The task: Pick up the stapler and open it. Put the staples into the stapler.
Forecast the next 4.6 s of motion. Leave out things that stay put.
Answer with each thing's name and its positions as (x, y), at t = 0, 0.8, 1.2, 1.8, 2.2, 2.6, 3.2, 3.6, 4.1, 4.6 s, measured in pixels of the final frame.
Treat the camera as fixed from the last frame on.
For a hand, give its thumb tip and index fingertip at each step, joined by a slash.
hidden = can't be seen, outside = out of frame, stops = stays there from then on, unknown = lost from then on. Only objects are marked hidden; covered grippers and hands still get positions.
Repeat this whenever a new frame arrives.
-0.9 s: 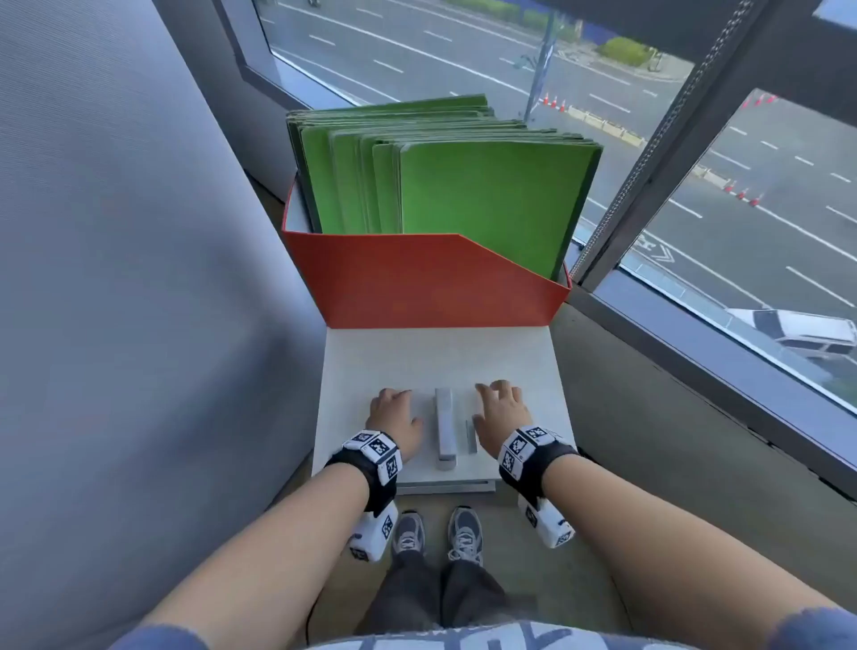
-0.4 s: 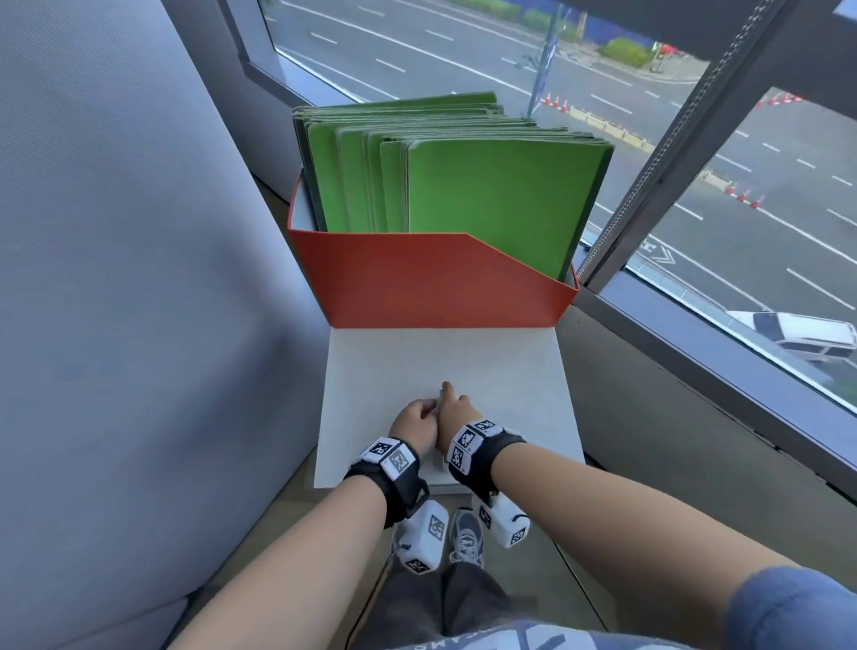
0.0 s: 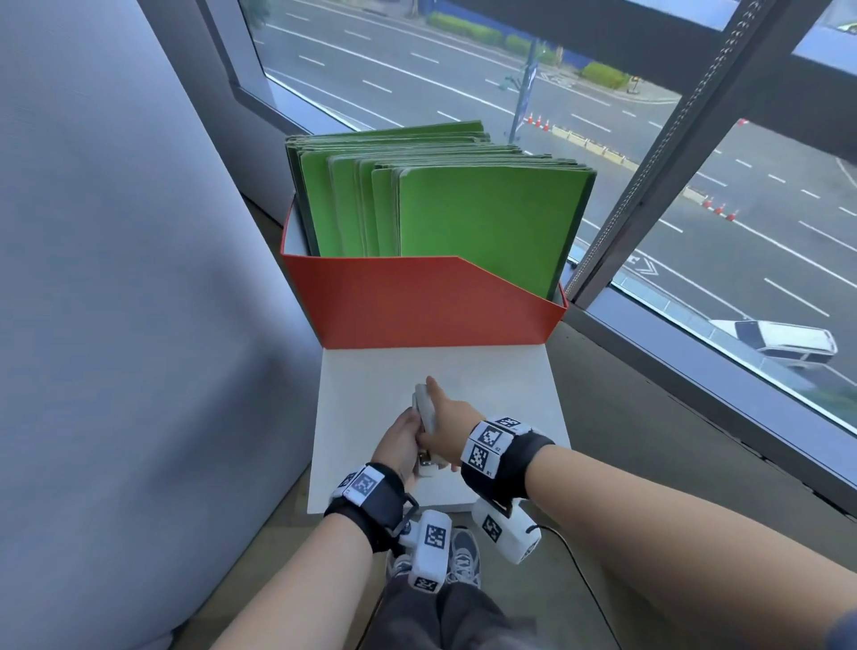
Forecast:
white stapler: (424, 422) (438, 431) (436, 428) (429, 418) (430, 416) (438, 411) (441, 407) (440, 403) (445, 405) (449, 413)
strip of staples: (471, 458) (471, 458) (471, 458) (470, 453) (474, 423) (448, 416) (447, 413) hidden hidden hidden
left hand: (419, 414)/(441, 417) (427, 437)/(449, 433) (425, 447)/(451, 438) (421, 431)/(436, 417) (421, 429)/(437, 414) (432, 422)/(447, 411) (437, 416)/(451, 404) (431, 413)/(447, 398) (445, 409)/(456, 405) (450, 420)/(456, 415)
right hand: (422, 431)/(431, 375) (452, 367)/(465, 372) (432, 352)/(450, 362) (470, 473)/(469, 441) (480, 425)/(481, 415) (449, 421)/(451, 408) (452, 418)/(448, 407) (449, 433)/(444, 425) (464, 358)/(465, 353) (460, 332)/(456, 335)

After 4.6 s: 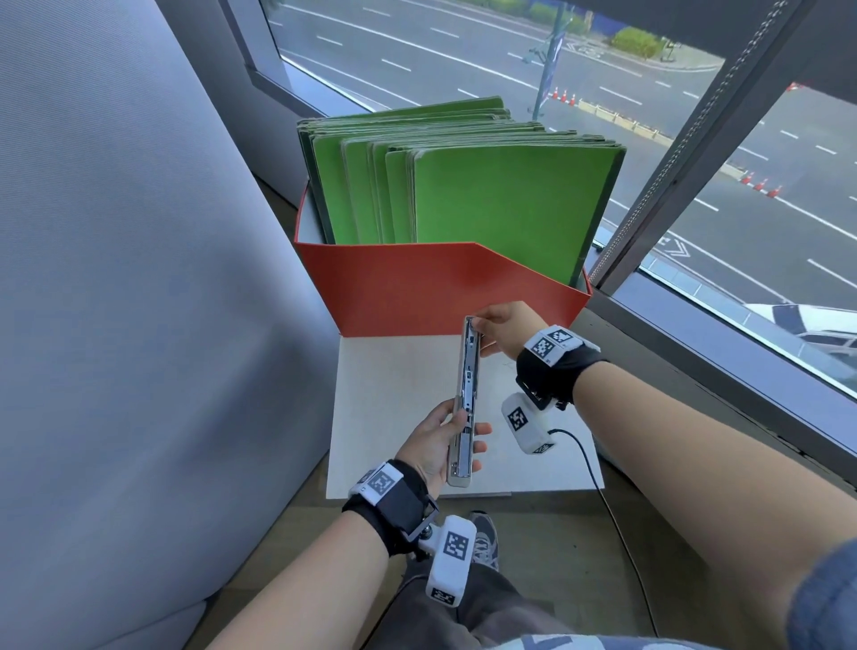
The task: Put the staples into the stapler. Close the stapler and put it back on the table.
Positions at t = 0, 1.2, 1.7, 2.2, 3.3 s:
white stapler: (466, 403) (462, 412) (456, 413) (412, 372) (392, 367)
left hand: (466, 411)/(473, 405) (477, 395)/(475, 388) (472, 405)/(467, 389) (412, 366)/(417, 375) (402, 371)/(392, 375)
right hand: (477, 321)/(473, 324) (464, 438)/(472, 419) (461, 439)/(463, 421) (409, 388)/(409, 385) (399, 387)/(398, 392)

